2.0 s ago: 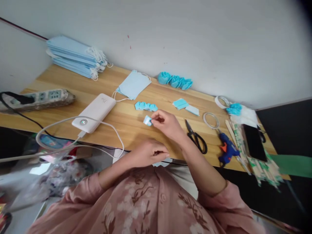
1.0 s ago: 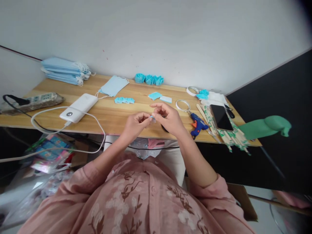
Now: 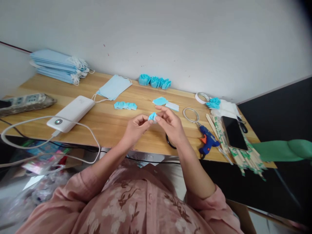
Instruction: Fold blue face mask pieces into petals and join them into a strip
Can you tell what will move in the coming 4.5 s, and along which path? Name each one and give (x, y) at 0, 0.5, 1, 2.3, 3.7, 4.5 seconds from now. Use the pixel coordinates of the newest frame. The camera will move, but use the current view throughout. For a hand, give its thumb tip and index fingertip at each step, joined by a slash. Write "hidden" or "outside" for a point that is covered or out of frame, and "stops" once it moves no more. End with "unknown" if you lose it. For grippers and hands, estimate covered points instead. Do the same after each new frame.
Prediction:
folded blue mask petal: (153, 117) (149, 115) (148, 115) (149, 121) (158, 125) (156, 123)
left hand: (154, 121)/(150, 124) (149, 118)/(148, 123) (147, 120)/(146, 124) (150, 125)/(151, 127) (155, 126)/(153, 130) (155, 121)/(155, 125)
right hand: (156, 117)/(155, 109) (153, 117)/(154, 109) (158, 120)/(156, 118) (155, 124)/(151, 125) (163, 125)/(164, 113) (159, 124)/(158, 128)

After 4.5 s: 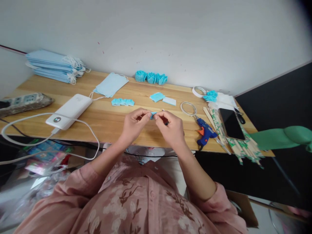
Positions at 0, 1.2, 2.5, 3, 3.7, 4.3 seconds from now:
right hand: (156, 117)/(155, 121) (154, 117)/(153, 121) (157, 116)/(157, 108) (156, 120)/(155, 109) (159, 117)/(157, 107) (164, 112)/(161, 106)

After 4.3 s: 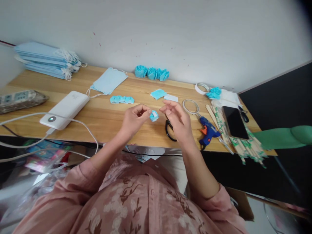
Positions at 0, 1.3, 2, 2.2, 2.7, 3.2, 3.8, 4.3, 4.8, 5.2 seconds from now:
folded blue mask petal: (154, 116) (154, 115) (154, 116) (154, 116) (154, 117) (153, 116) (160, 123) (156, 116) (146, 85) (146, 91)
left hand: (152, 111)/(150, 116) (153, 114)/(152, 118) (152, 115)/(151, 119) (152, 116)/(151, 119) (153, 115)/(151, 119) (151, 111)/(148, 117) (159, 116)/(158, 120) (151, 114)/(149, 120) (126, 93)/(126, 95) (128, 97)/(128, 99)
right hand: (166, 111)/(163, 105) (158, 117)/(158, 120) (158, 118)/(157, 121) (158, 118)/(157, 121) (159, 118)/(158, 121) (163, 161)/(155, 159) (167, 122)/(165, 125) (163, 115)/(162, 118) (149, 85)/(151, 90) (149, 90)/(151, 95)

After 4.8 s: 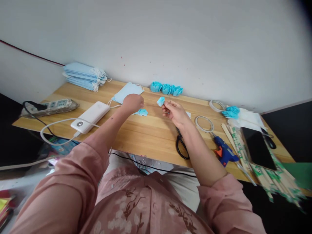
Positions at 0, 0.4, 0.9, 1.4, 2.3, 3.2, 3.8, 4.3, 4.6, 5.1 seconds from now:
folded blue mask petal: (161, 101) (160, 106) (161, 114) (159, 116) (158, 116) (157, 116) (157, 115) (157, 110) (159, 110) (159, 112)
strip of blue petals: (139, 112) (142, 114) (146, 112) (147, 111) (147, 113) (148, 114) (150, 114) (148, 108) (150, 108) (150, 114)
left hand: (141, 106)/(141, 107) (142, 109)/(142, 110) (151, 109)/(148, 110) (152, 109)/(152, 108) (153, 110)/(153, 108) (156, 111)/(156, 108) (155, 112)/(158, 109) (154, 107)/(156, 105) (155, 107)/(158, 104) (156, 110)/(160, 104)
right hand: (163, 102)/(165, 106) (163, 106)/(164, 110) (164, 113)/(166, 116) (162, 115)/(164, 118) (162, 115)/(163, 118) (161, 115)/(162, 118) (160, 115)/(161, 118) (161, 112)/(159, 113) (156, 116)/(157, 116) (157, 118)/(159, 119)

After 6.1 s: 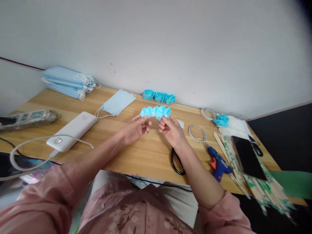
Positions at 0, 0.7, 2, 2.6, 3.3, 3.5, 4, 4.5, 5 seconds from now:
folded blue mask petal: (166, 112) (166, 113) (161, 115) (159, 118) (157, 124) (157, 124) (157, 123) (157, 124) (156, 121)
strip of blue petals: (154, 112) (151, 111) (146, 114) (143, 116) (144, 119) (146, 117) (146, 116) (144, 115) (142, 114)
left hand: (150, 116)/(148, 119) (149, 116)/(147, 121) (154, 123)/(153, 125) (156, 122)/(151, 127) (153, 128)/(147, 134) (153, 129)/(148, 132) (156, 130)/(151, 131) (155, 128)/(148, 132) (154, 124)/(147, 131)
right hand: (162, 118)/(165, 122) (161, 118)/(164, 123) (157, 120)/(159, 123) (153, 123)/(157, 126) (157, 125)/(155, 117) (156, 127)/(154, 117) (156, 126)/(154, 115) (164, 117)/(157, 113) (161, 119)/(160, 122)

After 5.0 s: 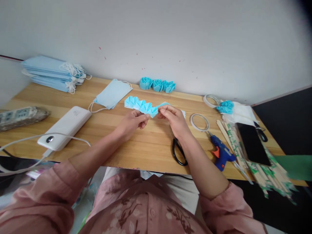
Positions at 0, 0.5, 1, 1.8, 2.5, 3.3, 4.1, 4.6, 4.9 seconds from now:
folded blue mask petal: (155, 112) (154, 114) (156, 117) (160, 119) (159, 119) (143, 116) (139, 117) (136, 117) (135, 118)
strip of blue petals: (139, 105) (140, 107) (143, 109) (149, 110) (148, 111) (133, 111) (124, 111) (114, 112) (123, 115)
black scissors: (177, 148) (177, 148) (177, 148) (177, 148) (177, 148) (177, 148) (181, 149) (187, 154) (185, 153)
left hand: (152, 115)/(145, 123) (154, 117)/(145, 121) (156, 122)/(150, 123) (139, 102)/(140, 108) (138, 102)/(139, 107) (113, 104)/(115, 101) (149, 119)/(151, 114) (139, 119)/(142, 111) (158, 133)/(159, 130)
right hand: (160, 109)/(159, 112) (159, 111)/(159, 115) (157, 110)/(153, 111) (158, 111)/(158, 114) (157, 111)/(155, 113) (167, 91)/(163, 89) (180, 151)/(181, 141) (189, 157)/(189, 143) (190, 156)/(186, 142)

